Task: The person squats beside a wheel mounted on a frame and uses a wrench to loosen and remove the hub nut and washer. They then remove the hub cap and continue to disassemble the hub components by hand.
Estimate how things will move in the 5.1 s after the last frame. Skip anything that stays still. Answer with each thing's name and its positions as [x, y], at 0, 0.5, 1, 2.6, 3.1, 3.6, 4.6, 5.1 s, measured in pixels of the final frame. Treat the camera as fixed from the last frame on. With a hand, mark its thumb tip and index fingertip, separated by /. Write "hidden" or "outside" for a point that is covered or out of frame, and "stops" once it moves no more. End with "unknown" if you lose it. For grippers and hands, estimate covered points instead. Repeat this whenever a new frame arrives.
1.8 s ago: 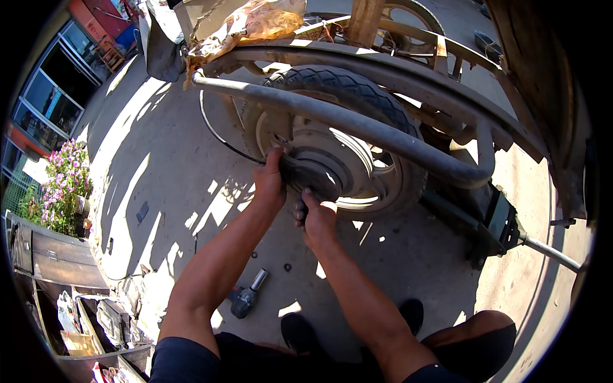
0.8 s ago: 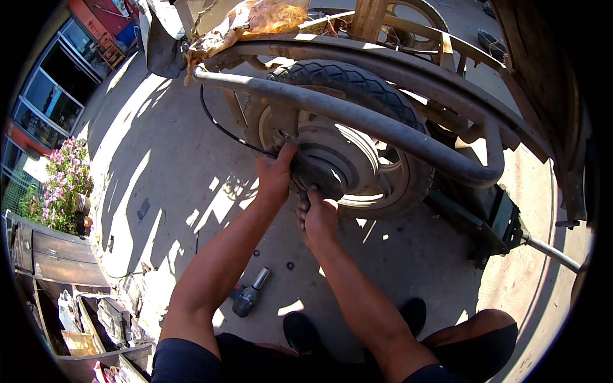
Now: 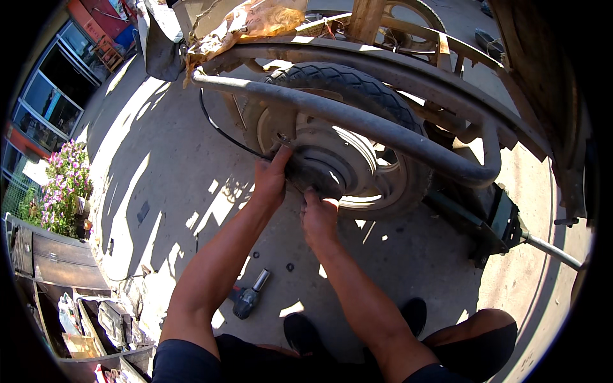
right hand: [308, 187]/[310, 204] [307, 187]/[309, 203] [307, 187]/[309, 205] [306, 187]/[307, 204] [307, 189]/[304, 204] [308, 188]/[307, 206] [344, 181]/[326, 187] [343, 181]/[326, 187]

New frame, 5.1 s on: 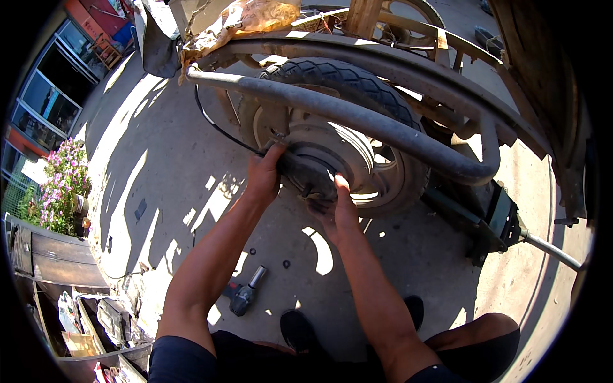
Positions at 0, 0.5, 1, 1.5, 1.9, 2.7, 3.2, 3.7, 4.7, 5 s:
dark round brake hub cover: [307, 176] [308, 176] [308, 178] [307, 178] [309, 178] [313, 177] [313, 177] [314, 176] [315, 175] [321, 175]
left hand: [282, 142]/[284, 137] [283, 143]/[286, 137] [282, 144]/[285, 139] [281, 146]/[285, 143] [283, 142]/[284, 139] [298, 144]/[294, 140] [296, 144]/[294, 142] [297, 142]/[295, 140] [298, 142]/[294, 140] [303, 142]/[299, 147]
right hand: [339, 178]/[322, 184] [340, 178]/[323, 181] [340, 179]/[323, 182] [338, 183]/[323, 184] [340, 179]/[323, 182] [340, 179]/[323, 181] [340, 180]/[322, 181] [340, 180]/[323, 180] [345, 176]/[321, 181] [349, 170]/[325, 179]

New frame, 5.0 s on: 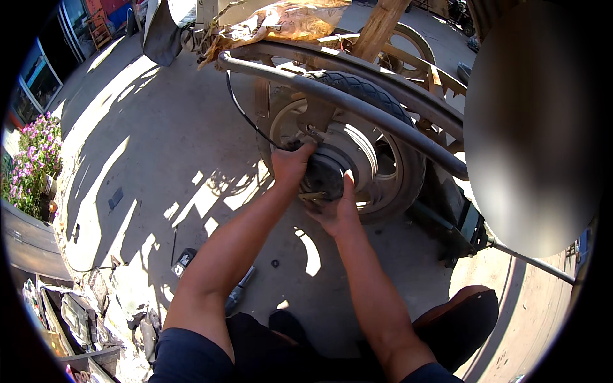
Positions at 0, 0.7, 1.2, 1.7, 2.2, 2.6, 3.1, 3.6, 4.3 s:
right hand: [350, 174]/[321, 183] [357, 173]/[332, 183] [355, 173]/[333, 183] [357, 176]/[336, 177] [357, 176]/[334, 182] [357, 177]/[334, 188] [356, 177]/[333, 183] [356, 179]/[331, 182] [357, 174]/[337, 185]

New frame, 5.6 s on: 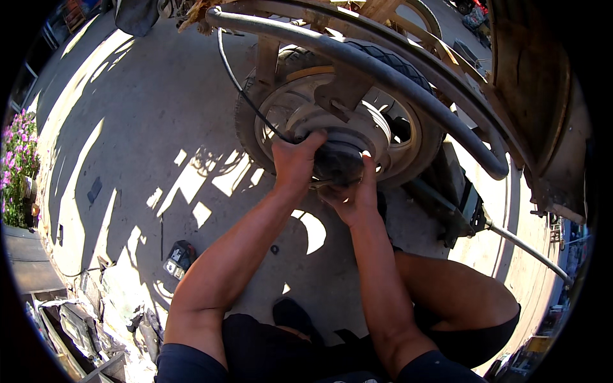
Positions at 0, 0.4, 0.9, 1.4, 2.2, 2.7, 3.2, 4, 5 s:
left hand: [322, 132]/[318, 127] [321, 130]/[318, 128] [329, 131]/[324, 131] [336, 129]/[330, 129] [323, 131]/[318, 132] [336, 131]/[324, 137] [334, 132]/[326, 136] [324, 138]/[318, 138] [323, 135]/[317, 137]
right hand: [367, 156]/[342, 161] [368, 156]/[343, 165] [373, 161]/[342, 165] [376, 163]/[345, 169] [343, 171]/[336, 183] [335, 173]/[337, 186] [334, 175]/[334, 190] [328, 176]/[329, 189] [336, 176]/[329, 188]

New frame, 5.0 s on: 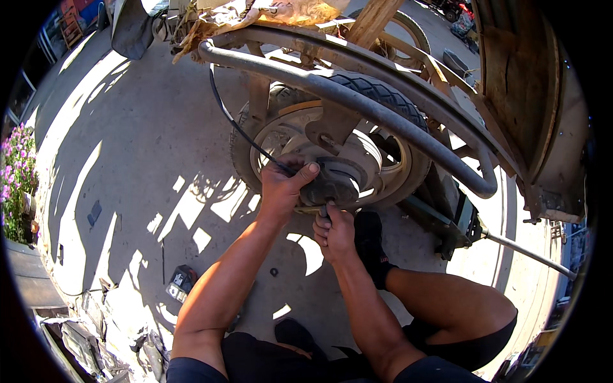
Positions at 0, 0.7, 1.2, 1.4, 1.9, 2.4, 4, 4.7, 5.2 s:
dark round brake hub cover: [331, 188] [326, 187] [329, 185] [306, 198] [317, 182] hidden hidden hidden hidden
left hand: [316, 165]/[310, 166] [298, 167]/[298, 170] [293, 166]/[296, 169] [295, 166]/[306, 170] [287, 172]/[300, 175] [285, 189]/[291, 186] [106, 272]/[115, 280] [103, 274]/[112, 281] outside
right hand: [331, 202]/[325, 213] [330, 206]/[323, 216] [182, 83]/[185, 118] [78, 41]/[96, 49] [158, 48]/[170, 44] [174, 19]/[189, 22] outside outside outside

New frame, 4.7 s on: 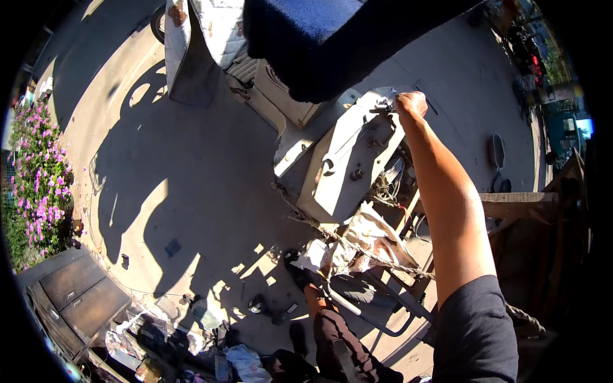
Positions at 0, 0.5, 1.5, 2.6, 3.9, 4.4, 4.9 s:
small silver wrench: [387, 108] [404, 211] [356, 312] [345, 297] [343, 295] [340, 295] [337, 291]
left hand: [273, 347]/[276, 348] outside [320, 309]/[318, 306] [323, 276]/[321, 271] [346, 286]/[340, 281] [341, 286]/[336, 283] [342, 286]/[336, 283]
right hand: [400, 96]/[403, 100] [418, 215]/[413, 213] [363, 310]/[360, 313] [350, 295]/[349, 296] [342, 295]/[343, 293] [338, 295]/[338, 297] [334, 291]/[334, 292]

